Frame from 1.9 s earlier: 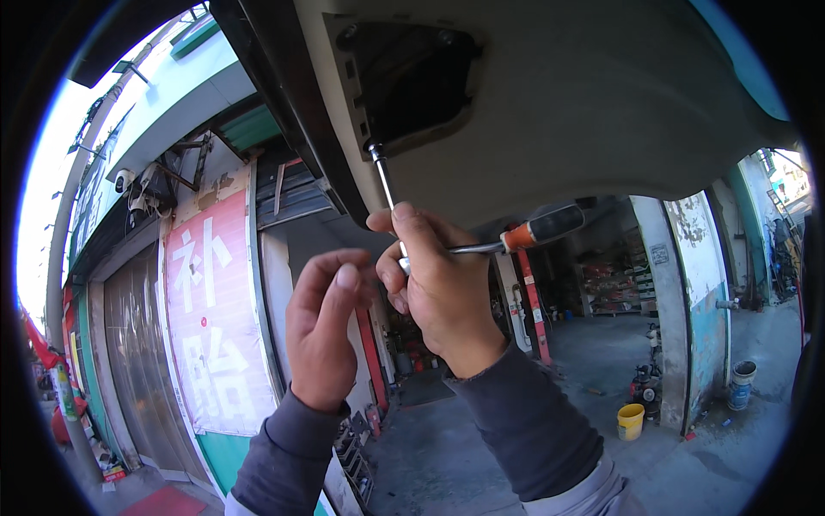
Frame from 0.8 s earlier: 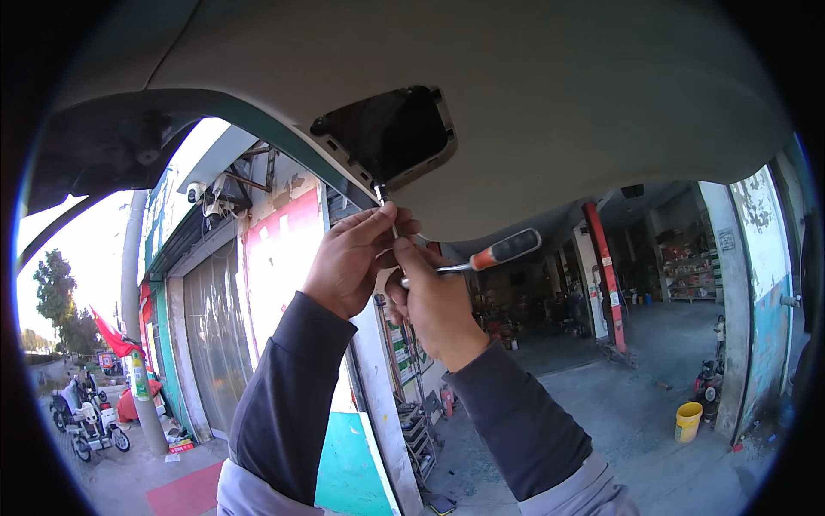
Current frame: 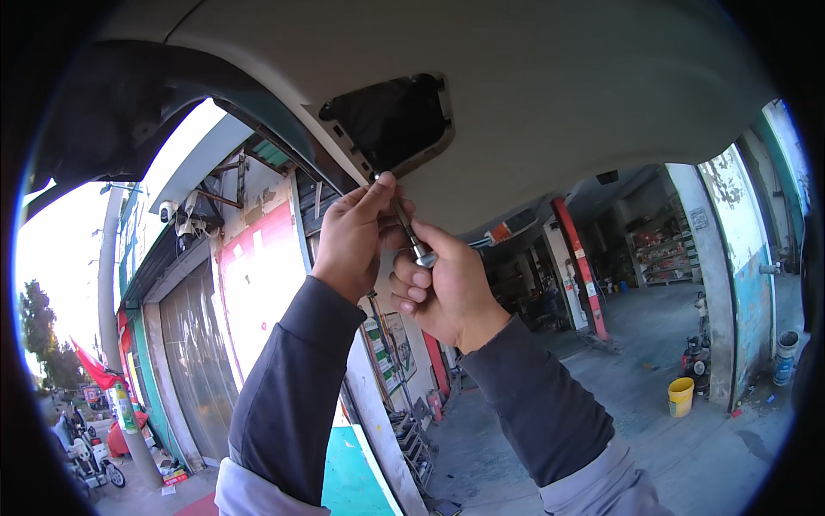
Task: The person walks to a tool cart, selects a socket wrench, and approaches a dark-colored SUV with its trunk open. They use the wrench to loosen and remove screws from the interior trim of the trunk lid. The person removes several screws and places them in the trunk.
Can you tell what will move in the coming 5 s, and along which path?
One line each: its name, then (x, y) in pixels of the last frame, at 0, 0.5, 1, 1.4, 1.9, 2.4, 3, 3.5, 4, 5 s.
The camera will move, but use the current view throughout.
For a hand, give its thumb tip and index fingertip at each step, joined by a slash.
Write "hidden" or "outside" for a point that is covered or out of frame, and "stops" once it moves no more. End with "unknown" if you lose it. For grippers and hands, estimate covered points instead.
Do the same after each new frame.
ratchet socket wrench with orange and black handle: (424, 257) (425, 262) (396, 259) (414, 256) (440, 269) (426, 243) (374, 257) (366, 213) (395, 256) (487, 192)
left hand: (386, 175)/(399, 194) (374, 176)/(390, 199) (376, 177)/(391, 203) (377, 173)/(390, 198) (388, 166)/(392, 201) (352, 136)/(352, 178) (352, 130)/(352, 177) (352, 132)/(355, 172) (347, 134)/(375, 157) (435, 107)/(437, 129)
right hand: (414, 225)/(399, 249) (395, 239)/(391, 254) (397, 246)/(402, 247) (404, 224)/(384, 242) (396, 241)/(394, 241) (346, 248)/(339, 232) (367, 202)/(343, 223) (350, 223)/(352, 222) (388, 204)/(361, 224) (441, 169)/(431, 164)

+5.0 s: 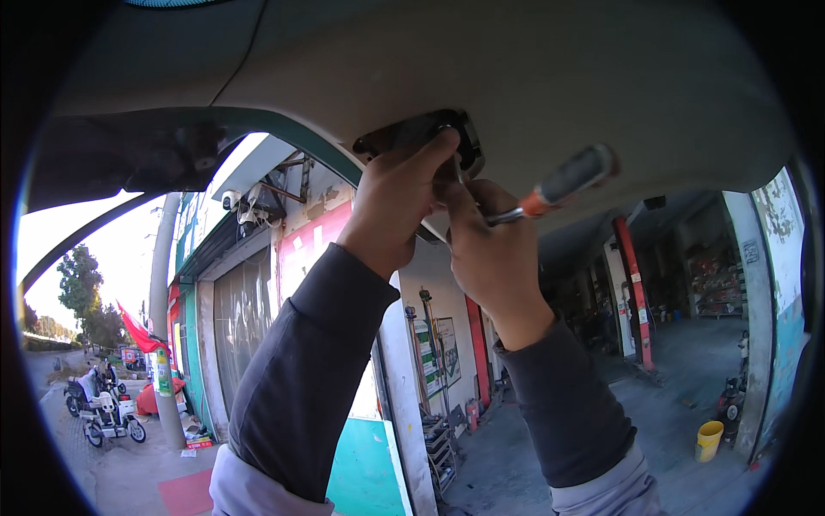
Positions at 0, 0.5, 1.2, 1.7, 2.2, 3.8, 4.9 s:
ratchet socket wrench with orange and black handle: (496, 219) (490, 218) (486, 220) (505, 228) (508, 259) (457, 267) (420, 277)
left hand: (448, 135)/(455, 155) (456, 126)/(472, 146) (451, 127)/(462, 142) (457, 128)/(467, 144) (431, 190)/(447, 211) (414, 190)/(422, 220) (407, 189)/(419, 217)
right hand: (448, 197)/(442, 190) (460, 200)/(465, 176) (470, 190)/(450, 200) (480, 187)/(481, 190) (450, 252)/(446, 254) (413, 248)/(412, 253) (407, 244)/(398, 257)

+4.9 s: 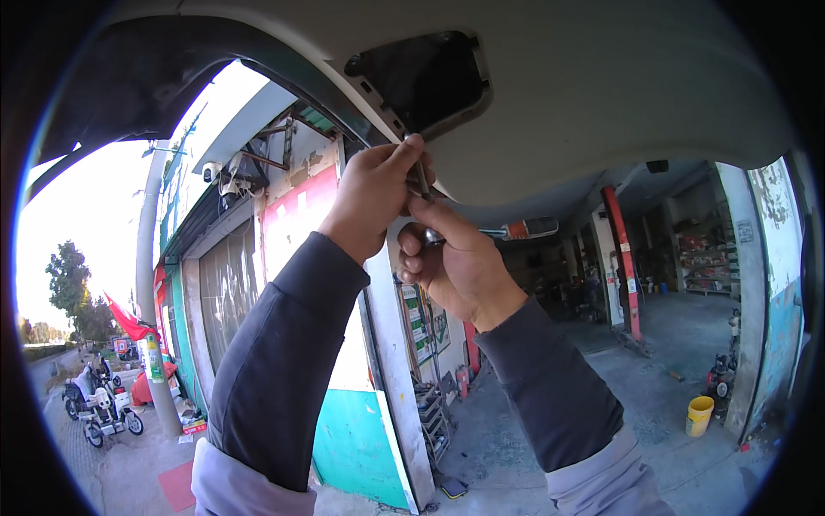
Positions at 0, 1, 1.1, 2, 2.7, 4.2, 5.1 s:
ratchet socket wrench with orange and black handle: (434, 235) (408, 226) (446, 224) (434, 229) (433, 234) (411, 312) (412, 321)
left hand: (418, 137)/(430, 169) (414, 127)/(429, 155) (417, 126)/(432, 156) (410, 134)/(427, 161) (405, 140)/(431, 157) (401, 195)/(420, 218) (409, 212)/(423, 233)
right hand: (421, 197)/(411, 212) (423, 215)/(426, 207) (428, 192)/(407, 209) (416, 213)/(413, 211) (435, 206)/(411, 226) (410, 119)/(420, 114) (413, 122)/(415, 106)

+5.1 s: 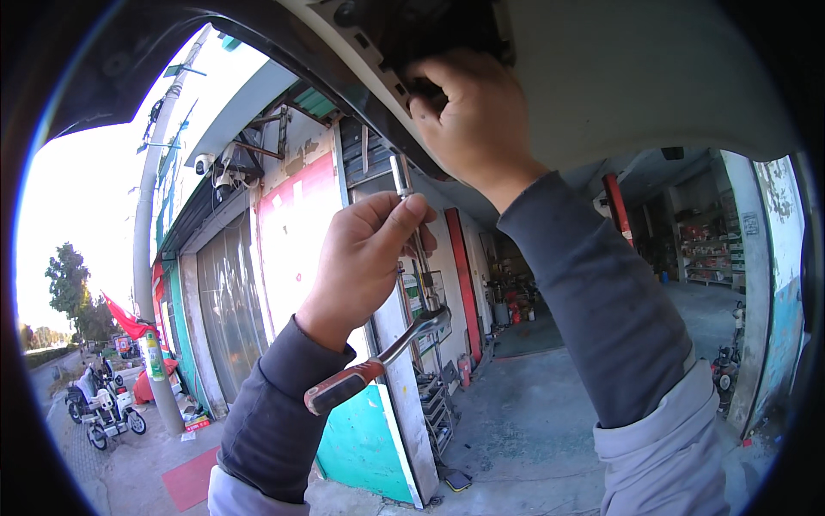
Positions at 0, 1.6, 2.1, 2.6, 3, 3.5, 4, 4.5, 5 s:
ratchet socket wrench with orange and black handle: (420, 325) (430, 477) outside outside outside (391, 381) (344, 287) (345, 267) (350, 265)
left hand: (416, 197)/(431, 222) (425, 425)/(436, 431) outside outside outside (383, 265)/(407, 307) (375, 144)/(378, 194) (379, 139)/(381, 180) (383, 135)/(391, 178)

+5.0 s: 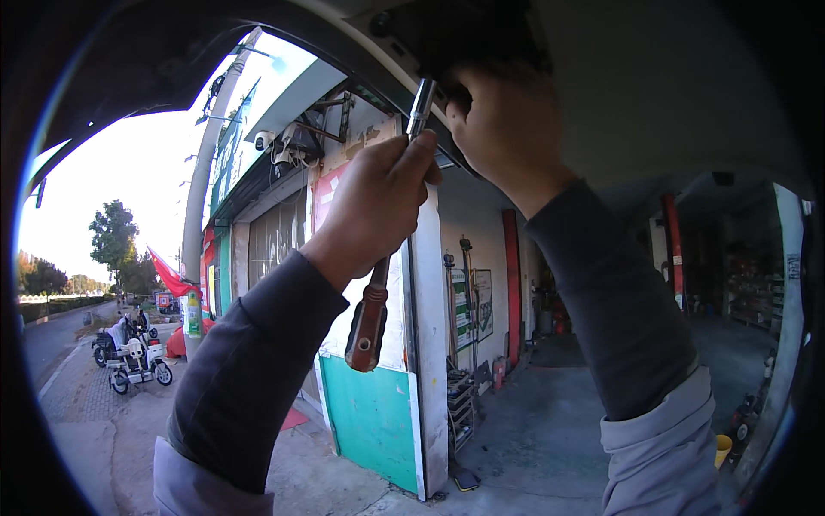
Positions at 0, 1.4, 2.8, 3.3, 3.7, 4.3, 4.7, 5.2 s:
ratchet socket wrench with orange and black handle: (384, 259) (398, 293) (356, 324) (344, 329) (342, 328) (339, 316) (340, 321) (332, 325)
left hand: (426, 138)/(432, 181) (416, 156)/(439, 200) (417, 211)/(419, 236) (405, 221)/(401, 239) (400, 220)/(398, 241) (389, 205)/(392, 228) (389, 207)/(393, 232) (382, 212)/(385, 235)
right hand: (454, 100)/(454, 84) (452, 172)/(454, 156) (499, 7)/(483, 9) outside/(486, 6) outside/(488, 8) (405, 15)/(405, 41) (400, 26)/(403, 41) (405, 43)/(403, 48)

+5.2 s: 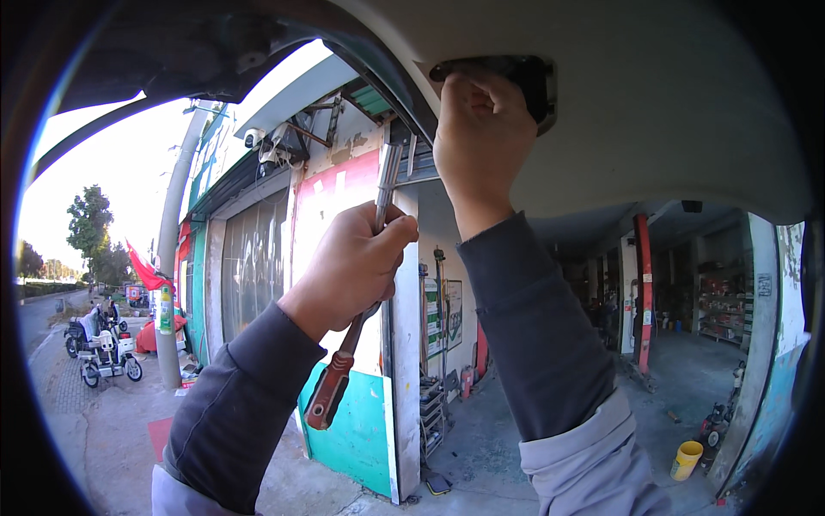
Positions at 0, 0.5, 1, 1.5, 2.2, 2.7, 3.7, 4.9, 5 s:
right hand: (451, 85)/(447, 88) (440, 104)/(436, 100) (440, 105)/(434, 98) (447, 98)/(438, 75) (441, 82)/(446, 75) (441, 73)/(447, 74) (446, 92)/(447, 91) (439, 72)/(447, 70) (440, 73)/(447, 69)

